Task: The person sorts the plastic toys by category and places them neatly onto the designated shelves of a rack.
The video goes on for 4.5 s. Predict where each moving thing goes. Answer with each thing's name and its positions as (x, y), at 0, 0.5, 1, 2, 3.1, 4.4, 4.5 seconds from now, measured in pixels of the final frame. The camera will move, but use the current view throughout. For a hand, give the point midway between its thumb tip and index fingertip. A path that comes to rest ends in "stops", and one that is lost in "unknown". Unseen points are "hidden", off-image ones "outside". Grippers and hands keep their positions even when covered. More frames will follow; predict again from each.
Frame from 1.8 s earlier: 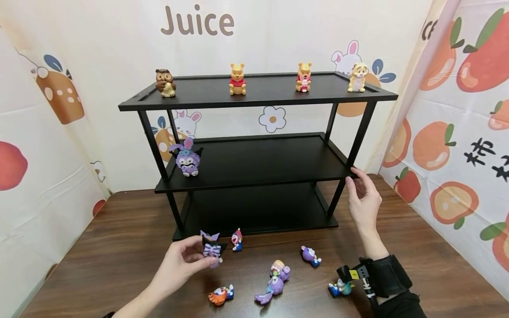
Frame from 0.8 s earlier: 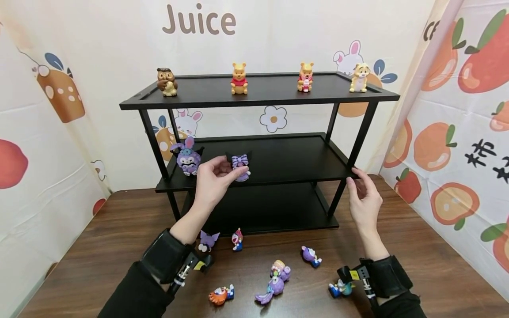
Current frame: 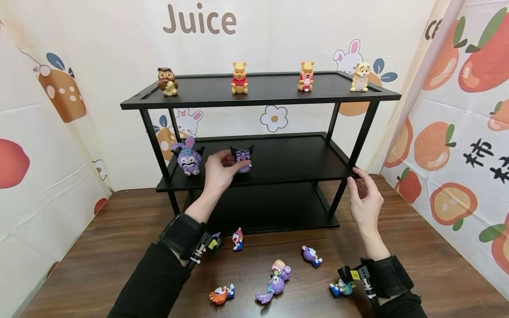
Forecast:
left hand: (243, 159) (244, 162) (234, 155) (218, 232) (221, 247) (219, 251) (219, 252)

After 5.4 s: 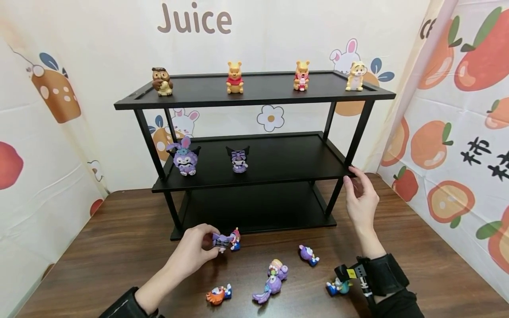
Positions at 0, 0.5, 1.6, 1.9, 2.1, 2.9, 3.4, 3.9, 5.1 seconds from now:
purple-eared Kuromi figure: (222, 242) (253, 223) (293, 159) stops
left hand: (218, 245) (250, 226) (291, 158) (296, 156) (297, 155) (297, 157) (296, 152) (271, 163) (160, 181)

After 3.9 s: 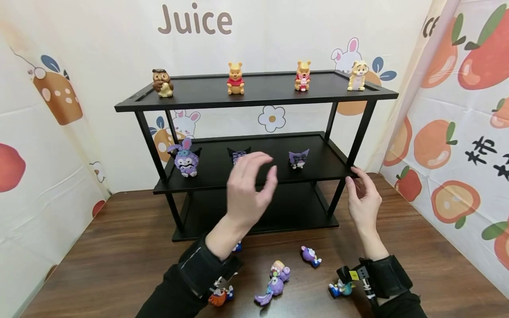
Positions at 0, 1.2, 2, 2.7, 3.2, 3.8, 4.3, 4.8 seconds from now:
purple rabbit figure with basket: (274, 283) (274, 283) (274, 283) (271, 288) (265, 292) (278, 263) (278, 267) (279, 267)
left hand: (272, 164) (161, 182) stops
right hand: (355, 177) (353, 174) (302, 212) (272, 288) (272, 289) (277, 273) (276, 275) (277, 280)

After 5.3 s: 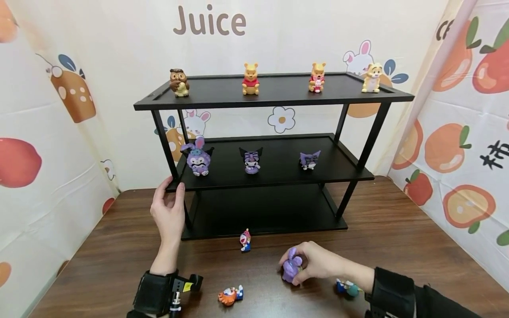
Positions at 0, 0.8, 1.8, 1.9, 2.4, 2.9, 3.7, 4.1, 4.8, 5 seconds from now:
purple rabbit figure with basket: (292, 267) (293, 268) (294, 271) (294, 271) (307, 252) (342, 204) (351, 154) (351, 156) (347, 153) (346, 152)
right hand: (287, 278) (291, 278) (290, 270) (290, 269) (304, 249) (343, 201) (356, 149) (353, 152) (350, 148) (350, 146)

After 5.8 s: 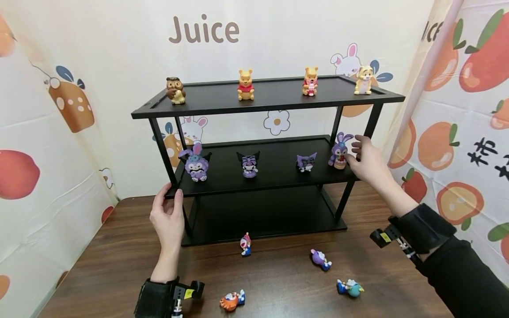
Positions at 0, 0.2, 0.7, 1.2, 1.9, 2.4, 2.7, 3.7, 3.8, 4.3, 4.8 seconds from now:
small purple-hooded Doraemon figure: (321, 259) (321, 259) (321, 259) (321, 259) (319, 259) (316, 256) (314, 255) (315, 260) (315, 260) (322, 233) (327, 211)
right hand: (354, 145) (357, 150) (334, 202) (312, 242) (315, 262) (314, 257) (314, 258) (313, 267) (313, 267) (319, 234) (324, 211)

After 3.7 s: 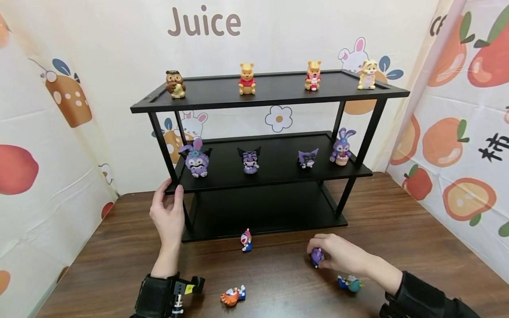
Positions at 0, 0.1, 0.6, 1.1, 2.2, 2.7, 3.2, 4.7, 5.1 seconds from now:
small purple-hooded Doraemon figure: (317, 257) (317, 257) (323, 230) (328, 208) stops
small teal-hooded Doraemon figure: (350, 284) (350, 284) (350, 284) (350, 284) (350, 284) (350, 284) (350, 284) (337, 274) (334, 276)
right hand: (314, 264) (314, 263) (320, 231) (325, 208) (325, 206) (330, 206) (337, 259) (343, 273) (339, 274)

